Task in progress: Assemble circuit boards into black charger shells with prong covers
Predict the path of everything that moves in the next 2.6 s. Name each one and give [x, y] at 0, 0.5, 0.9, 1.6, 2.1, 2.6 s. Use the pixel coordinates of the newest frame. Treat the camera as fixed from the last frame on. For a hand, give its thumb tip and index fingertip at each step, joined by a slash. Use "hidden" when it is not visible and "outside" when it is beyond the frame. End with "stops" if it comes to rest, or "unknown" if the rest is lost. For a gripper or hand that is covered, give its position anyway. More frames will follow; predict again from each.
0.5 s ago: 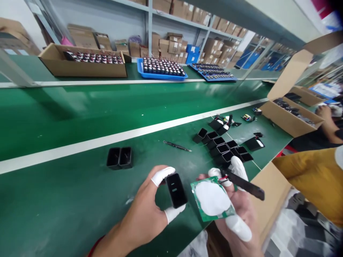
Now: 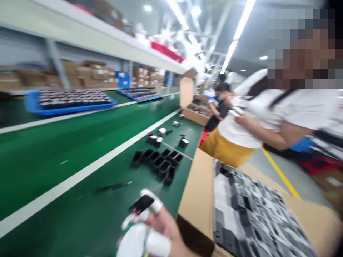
green circuit board with white pad and black prong cover: [134, 234] [174, 227] outside outside outside [123, 249]
black charger shell: outside [128, 246] outside outside outside outside
right hand: [148, 253]/[143, 194] outside/[182, 180] outside/[155, 201] outside/[132, 216] outside/[132, 220] outside/[135, 207]

